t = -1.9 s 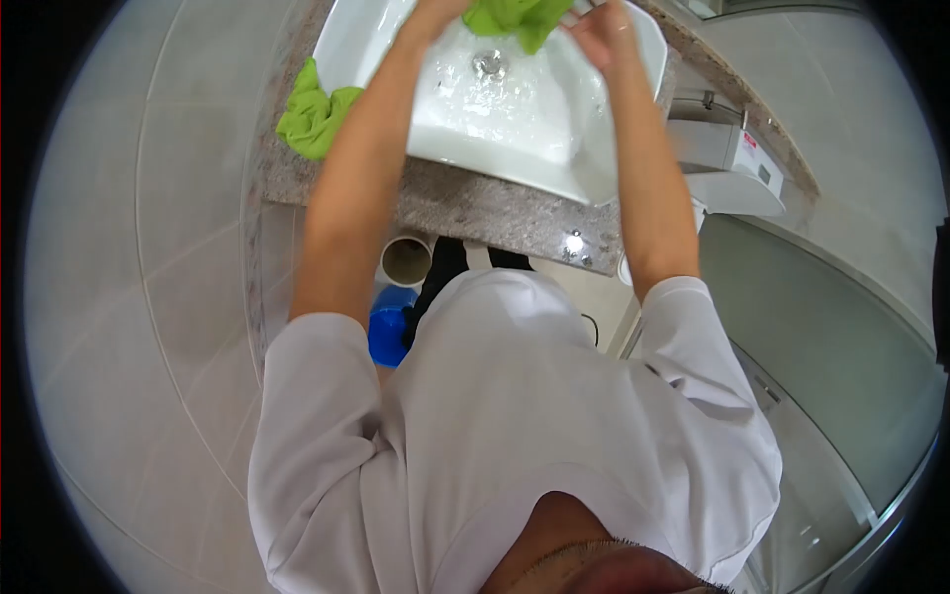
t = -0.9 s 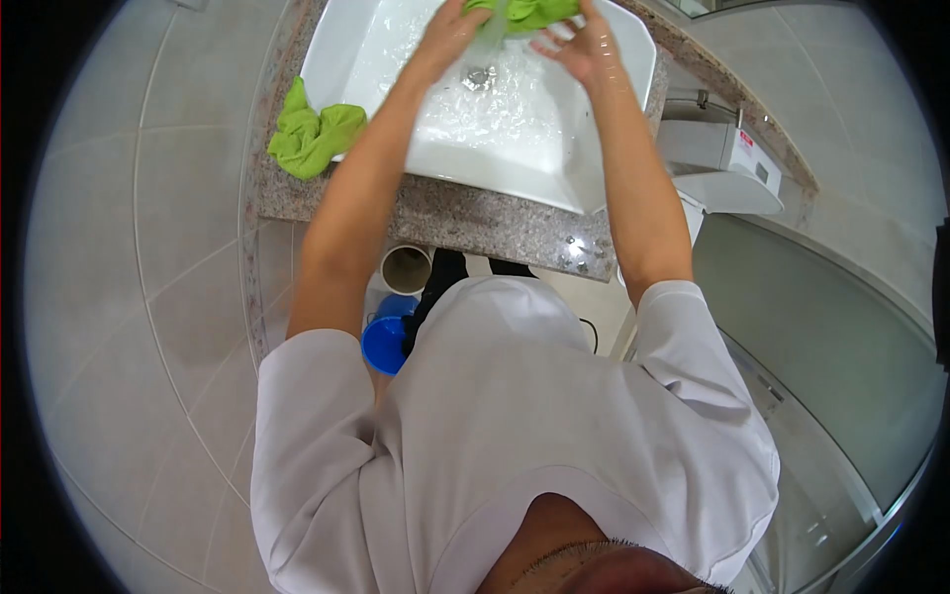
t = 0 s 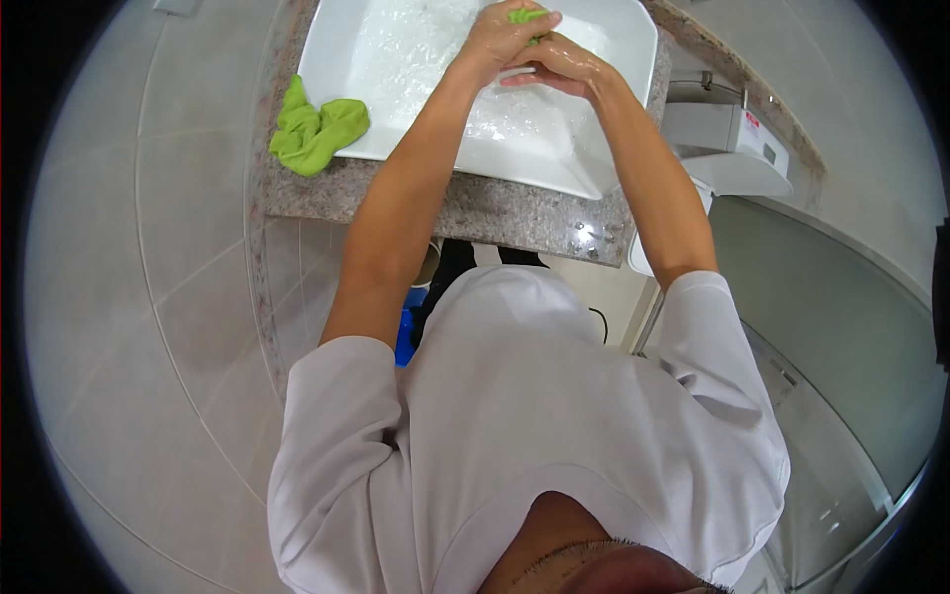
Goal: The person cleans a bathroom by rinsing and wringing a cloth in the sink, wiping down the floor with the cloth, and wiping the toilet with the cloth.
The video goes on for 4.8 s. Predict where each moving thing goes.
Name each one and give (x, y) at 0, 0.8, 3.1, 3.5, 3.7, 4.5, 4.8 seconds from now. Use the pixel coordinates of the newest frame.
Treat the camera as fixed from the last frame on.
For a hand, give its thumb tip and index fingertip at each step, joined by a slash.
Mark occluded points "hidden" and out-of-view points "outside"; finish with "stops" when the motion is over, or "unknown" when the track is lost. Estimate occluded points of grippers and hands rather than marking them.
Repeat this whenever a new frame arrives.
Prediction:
green cleaning cloth: (527, 21) (508, 7) (556, 33) (554, 60) (560, 66) (587, 54) (596, 62)
left hand: (549, 16)/(547, 20) outside outside (560, 53)/(549, 52) (581, 65)/(566, 59) (478, 58)/(477, 56) (479, 58)/(479, 55)
right hand: (504, 50)/(493, 41) (553, 24)/(538, 2) (549, 2)/outside (529, 84)/(530, 53) (541, 100)/(530, 95) (582, 67)/(590, 67) (591, 74)/(598, 73)

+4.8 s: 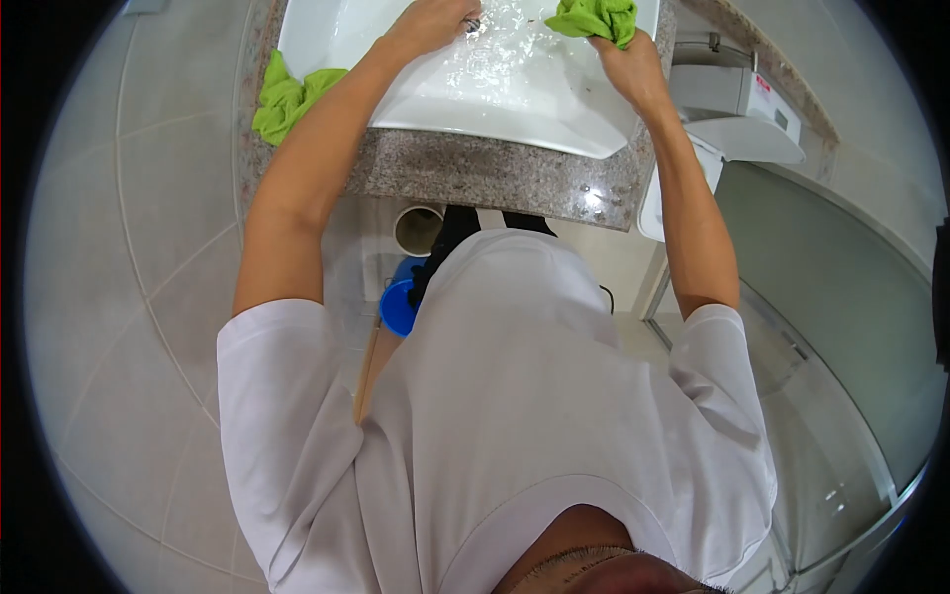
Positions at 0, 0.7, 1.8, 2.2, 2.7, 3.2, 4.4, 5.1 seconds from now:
green cleaning cloth: (595, 18) (668, 10) (712, 291) (673, 332) (672, 318) (628, 259) (515, 176) (546, 171)
left hand: (470, 19)/(469, 16) (413, 38)/(408, 35) (647, 253)/(652, 237) (629, 305)/(637, 289) (653, 305)/(657, 291) (632, 255)/(628, 248) (519, 184)/(524, 178) (554, 170)/(557, 155)
right hand: (590, 30)/(598, 30) outside (726, 283)/(714, 274) (678, 333)/(676, 332) (686, 342)/(682, 334) (651, 320)/(652, 315) (595, 206)/(596, 208) (572, 205)/(571, 194)

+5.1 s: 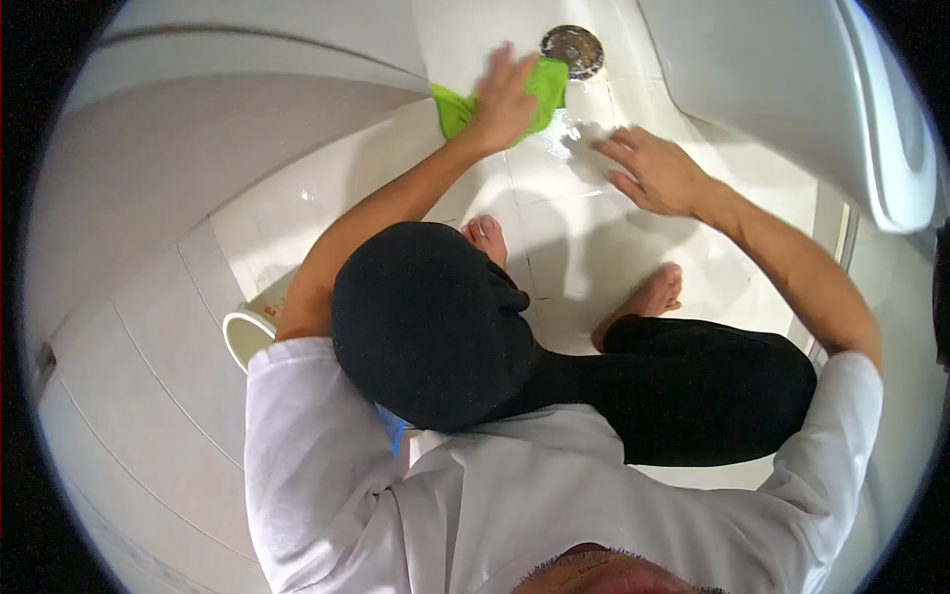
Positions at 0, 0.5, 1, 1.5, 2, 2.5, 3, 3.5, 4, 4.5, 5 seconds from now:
green cleaning cloth: (508, 101) (590, 148) (616, 110) outside outside outside (623, 78) (609, 210) (738, 299) (753, 216) (781, 315)
left hand: (525, 89)/(517, 50) (423, 55)/(397, 35) (427, 52)/(400, 34) (425, 45)/(404, 24) (418, 47)/(399, 26) (419, 47)/(401, 25) (429, 46)/(415, 26) (424, 55)/(403, 42) (606, 169)/(605, 151) (742, 205)/(756, 188) (735, 188)/(743, 166)
right hand: (608, 167)/(595, 133) (577, 163)/(608, 141) (585, 130)/(615, 113) (535, 4)/outside outside outside (621, 95)/(638, 71) (592, 239)/(600, 211) (742, 306)/(756, 301) (743, 206)/(763, 208) (779, 293)/(784, 314)

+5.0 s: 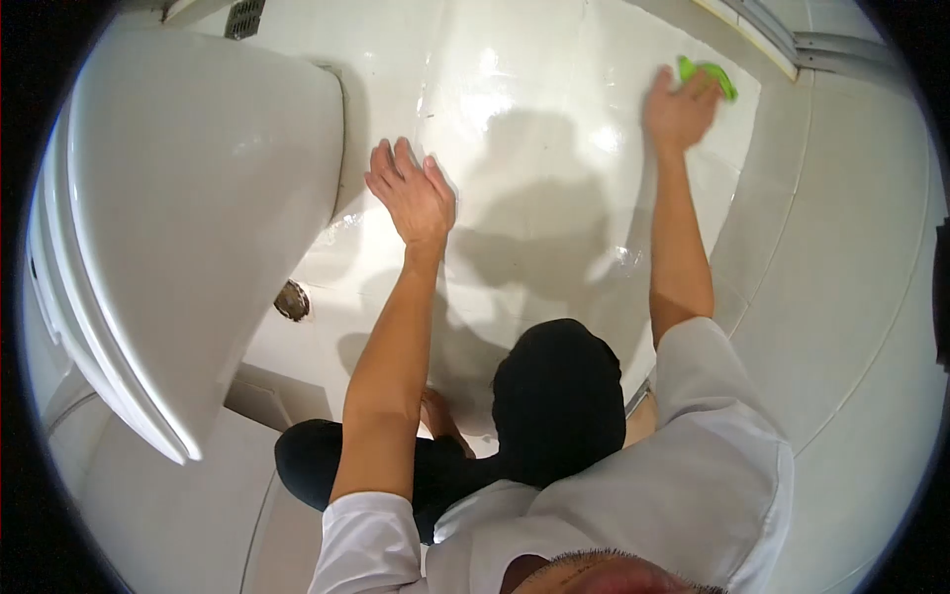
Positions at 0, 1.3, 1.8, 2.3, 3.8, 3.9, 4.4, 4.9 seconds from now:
green cleaning cloth: (705, 79) (674, 74) outside (264, 10) (642, 135) (722, 139) (424, 184) (709, 245)
left hand: (432, 155)/(402, 135) (416, 162)/(399, 153) (423, 159)/(402, 150) (431, 167)/(398, 149) (432, 177)/(399, 164) (442, 174)/(408, 159) (381, 211)/(382, 194) (453, 252)/(420, 240)
right hand: (666, 68)/(708, 69) (695, 61)/(688, 51) outside (268, 31)/(259, 14) (662, 121)/(647, 105) (727, 150)/(730, 130) (427, 195)/(397, 175) (696, 255)/(711, 234)

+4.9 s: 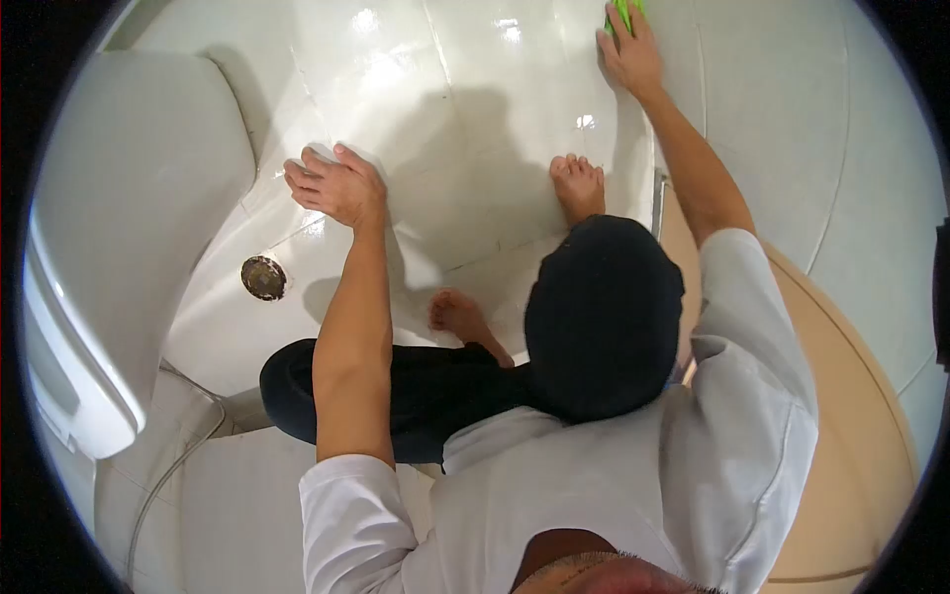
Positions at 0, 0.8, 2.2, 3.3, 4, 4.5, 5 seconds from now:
green cleaning cloth: (622, 15) (651, 254) (341, 196) (386, 401) (351, 359) (442, 416) (341, 322)
left hand: (342, 139)/(306, 145) (350, 137)/(316, 142) (294, 186)/(289, 172) (376, 398)/(385, 400) (352, 357)/(339, 350) (432, 417)/(432, 420) (345, 321)/(342, 319)
right hand: (614, 30)/(617, 4) (646, 254)/(656, 231) (338, 167)/(310, 166) (414, 74)/(405, 41) (421, 64)/(411, 40) (425, 60)/(415, 36) (427, 58)/(418, 37)

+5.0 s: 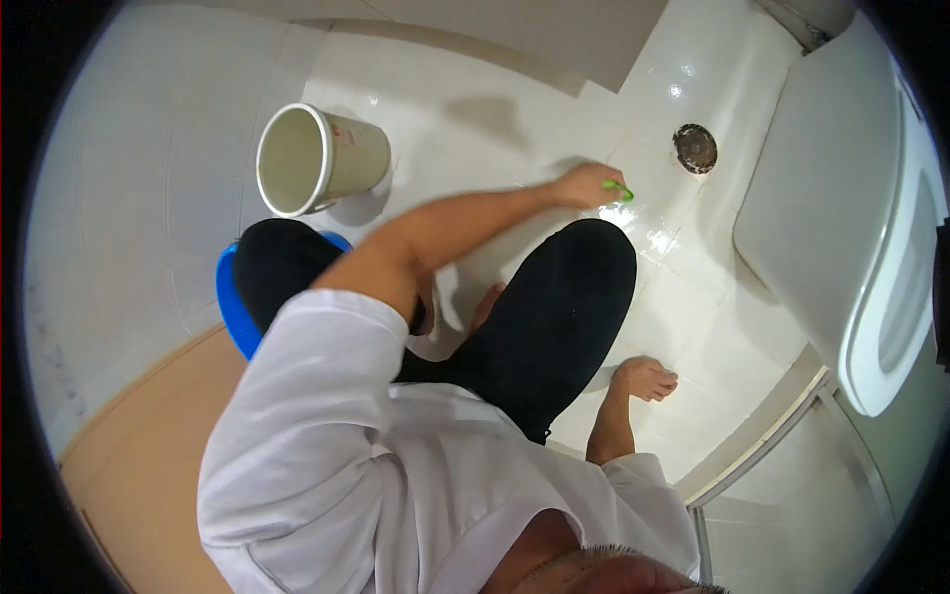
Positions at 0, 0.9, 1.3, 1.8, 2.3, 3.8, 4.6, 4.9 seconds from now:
right hand: (663, 369)/(675, 374) (624, 478)/(613, 463) unknown

